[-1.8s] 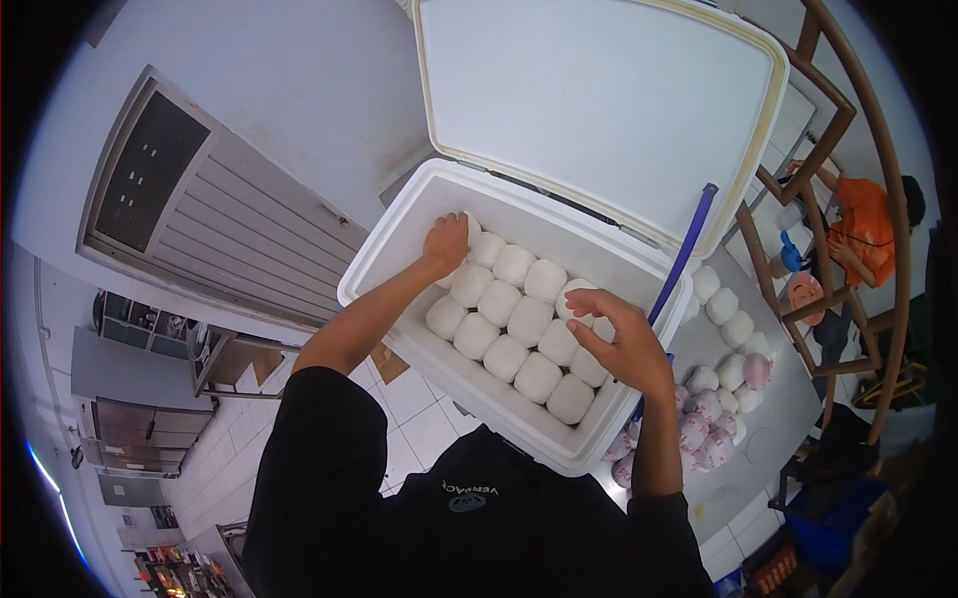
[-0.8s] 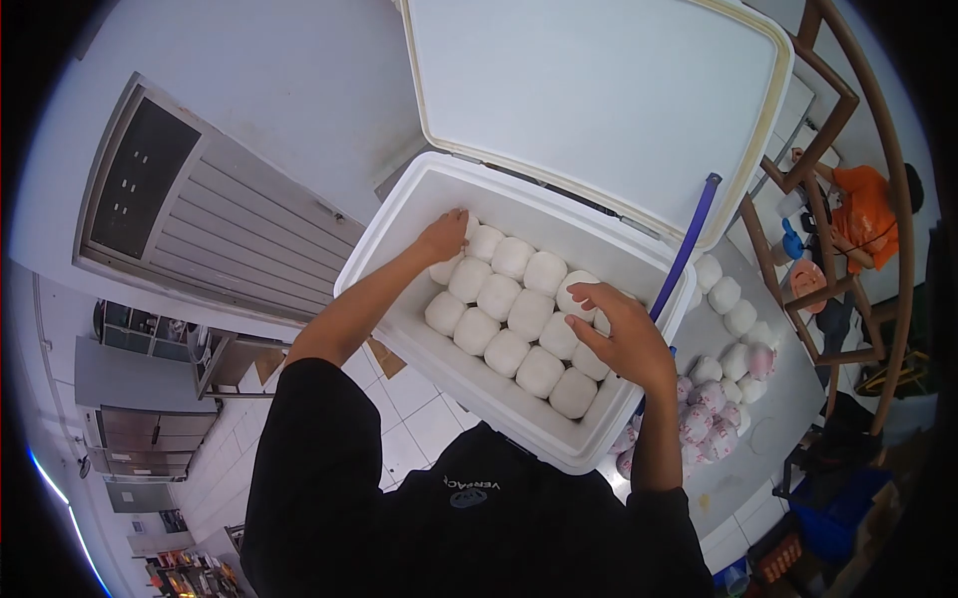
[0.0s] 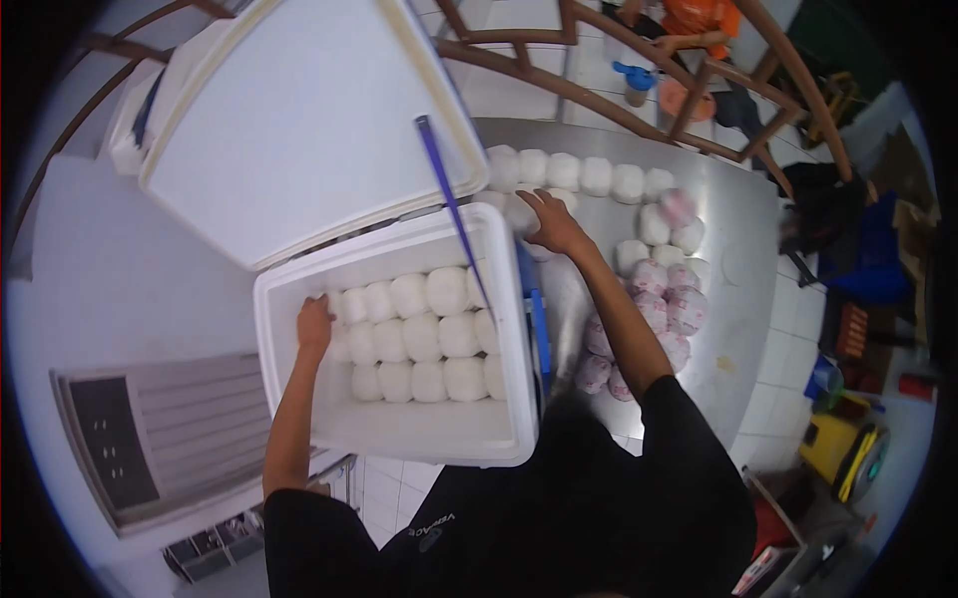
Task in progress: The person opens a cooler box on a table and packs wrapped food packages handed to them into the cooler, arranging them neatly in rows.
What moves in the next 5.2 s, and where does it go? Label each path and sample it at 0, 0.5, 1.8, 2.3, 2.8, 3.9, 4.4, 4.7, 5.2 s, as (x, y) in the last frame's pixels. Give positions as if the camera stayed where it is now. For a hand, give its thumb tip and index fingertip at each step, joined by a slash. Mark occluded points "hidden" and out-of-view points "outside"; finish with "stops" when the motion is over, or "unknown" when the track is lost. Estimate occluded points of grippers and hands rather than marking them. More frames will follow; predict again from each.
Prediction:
white wrapped rice package: (521, 214) (503, 226) (345, 382) (345, 381) (346, 380) hidden (344, 379) stops
white wrapped rice package: (561, 202) (561, 202) (561, 202) (561, 202) (552, 206) (422, 291) (481, 282) stops
white wrapped rice package: hidden hidden (492, 258) (492, 258) (492, 258) (492, 258) (509, 241) (520, 231) (449, 361)
left hand: (331, 316)/(326, 304) (327, 299)/(319, 255) (331, 380)/(349, 365) (333, 375)/(339, 366) (337, 370)/(339, 361) (417, 286)/(427, 276) (486, 280)/(455, 267) (380, 274)/(396, 247) (456, 357)/(454, 345)
right hand: (531, 232)/(530, 196) (483, 272)/(485, 176) (439, 327)/(429, 296) (441, 314)/(429, 291) (550, 220)/(554, 201) (563, 217)/(557, 173) (558, 239)/(556, 216) (527, 241)/(546, 169) (594, 202)/(604, 168)

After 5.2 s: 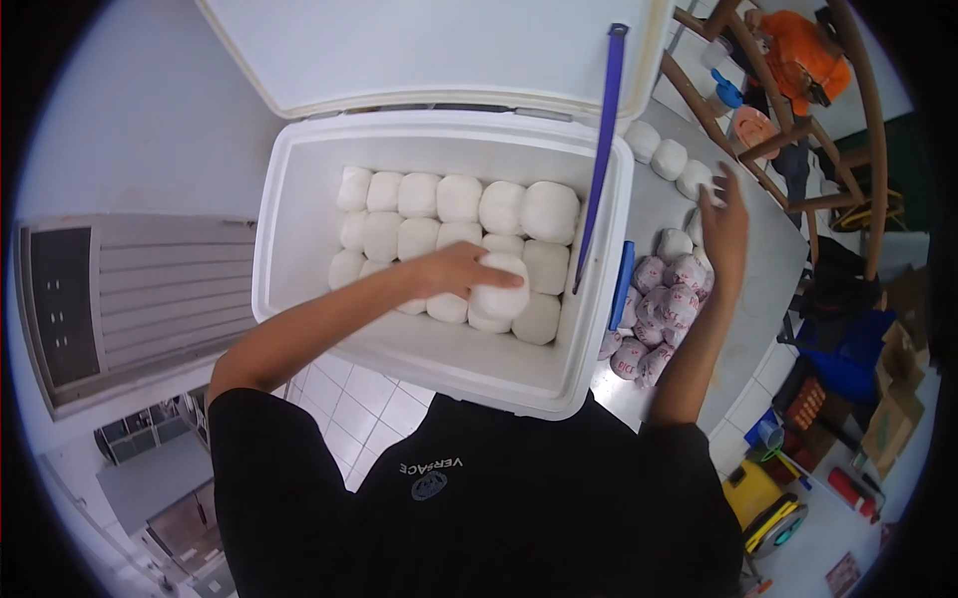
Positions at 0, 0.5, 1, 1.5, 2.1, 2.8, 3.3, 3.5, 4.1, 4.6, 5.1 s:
white wrapped rice package: (500, 286) (546, 267) stops
white wrapped rice package: (642, 142) (642, 142) (629, 177) (593, 223) (509, 323) (537, 322) stops
white wrapped rice package: hidden (606, 155) (606, 155) (606, 155) (606, 155) (616, 160) (667, 211) (529, 209) (505, 202) stops
white wrapped rice package: (669, 160) (669, 160) (669, 160) (669, 160) (669, 160) (669, 160) (669, 160) (669, 160) (632, 215) (563, 235) (495, 259)
left hand: (520, 284)/(504, 268) (561, 272)/(538, 246) (551, 257)/(530, 211) (509, 218)/(508, 168) (526, 306)/(503, 295) (537, 342)/(513, 284) (594, 254)/(589, 190) (550, 224)/(536, 177) (507, 190)/(484, 187) (566, 266)/(567, 208) (508, 248)/(489, 243)
right hand: (702, 188)/(720, 163) (640, 158)/(648, 123) (619, 190)/(634, 165) (625, 215)/(632, 206) (641, 204)/(647, 180) (595, 177)/(598, 149) (641, 237)/(687, 170) (640, 258)/(647, 193) (631, 229)/(645, 199) (589, 265)/(626, 178) (624, 165)/(624, 133)

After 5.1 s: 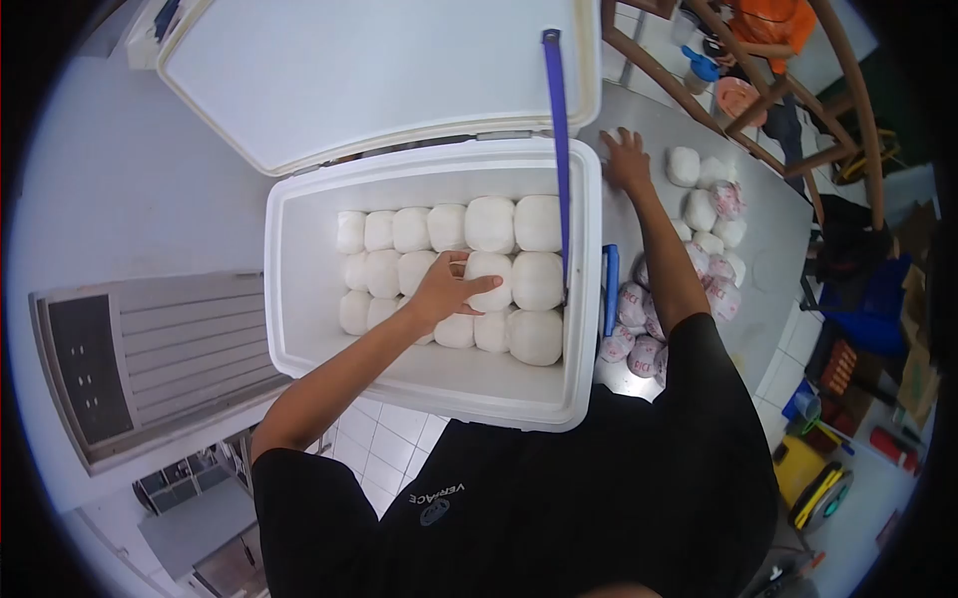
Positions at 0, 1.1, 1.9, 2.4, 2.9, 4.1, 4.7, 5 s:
white wrapped rice package: (615, 148) (477, 334) (491, 334) stops
white wrapped rice package: (678, 232) (671, 232) (641, 230) (430, 233) (450, 224) stops
white wrapped rice package: (730, 230) (730, 230) hidden hidden (720, 189) (624, 244) (445, 296) (446, 284)
white wrapped rice package: hidden hidden hidden hidden hidden hidden (572, 110) (615, 122)
red-printed wrapped rice package: (728, 199) (728, 199) (728, 199) (661, 200) stops
left hand: (496, 269)/(481, 267) (485, 326)/(478, 325) (501, 338)/(492, 290) (443, 230)/(433, 226) (453, 220)/(443, 219) (571, 301)/(551, 205) (467, 292)/(440, 274) (451, 285)/(422, 255)
right hand: (608, 163)/(602, 131) (669, 230)/(674, 216) (604, 264)/(645, 163) (702, 202)/(710, 183) (711, 192)/(725, 172) (598, 289)/(633, 193) (540, 126)/(560, 100) (608, 108)/(615, 109)

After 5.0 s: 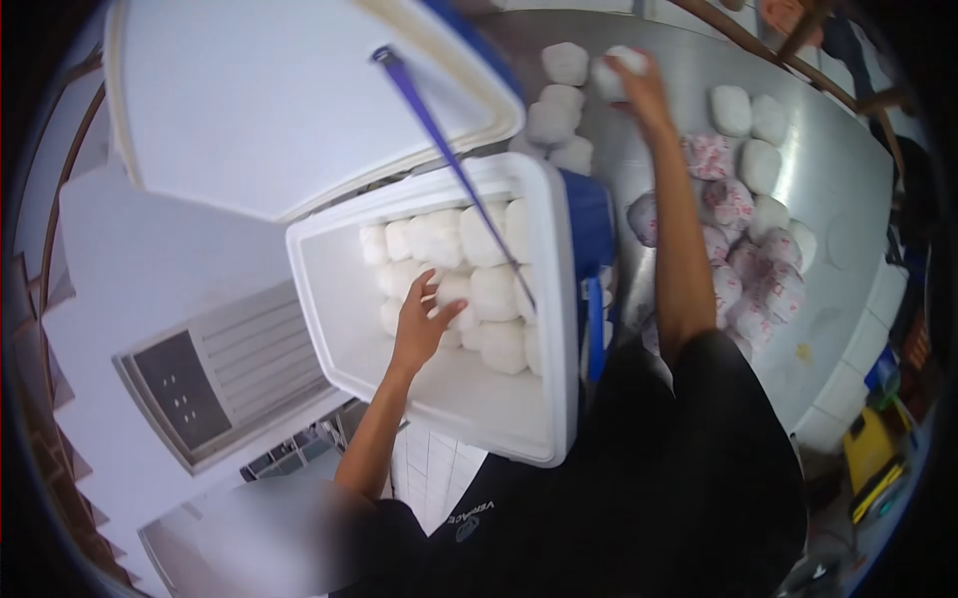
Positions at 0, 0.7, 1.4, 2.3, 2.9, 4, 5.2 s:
white wrapped rice package: (618, 75) (409, 348) (436, 348) (463, 342) (462, 347) (462, 347) hidden
white wrapped rice package: (564, 63) hidden hidden (600, 76) (356, 371) (410, 242) (396, 334)
white wrapped rice package: (570, 155) hidden hidden hidden hidden (598, 125) (436, 322)
left hand: (457, 302)/(429, 272) (447, 305)/(426, 277) (429, 348)/(431, 324) (446, 323)/(431, 290) (373, 396)/(372, 301) (417, 242)/(381, 222) (433, 361)/(432, 310)
right hand: (606, 58)/(623, 53) (408, 401)/(380, 287) (615, 93)/(614, 73) (595, 90)/(579, 61) (397, 394)/(340, 348) (599, 152)/(599, 104) (409, 402)/(423, 325)

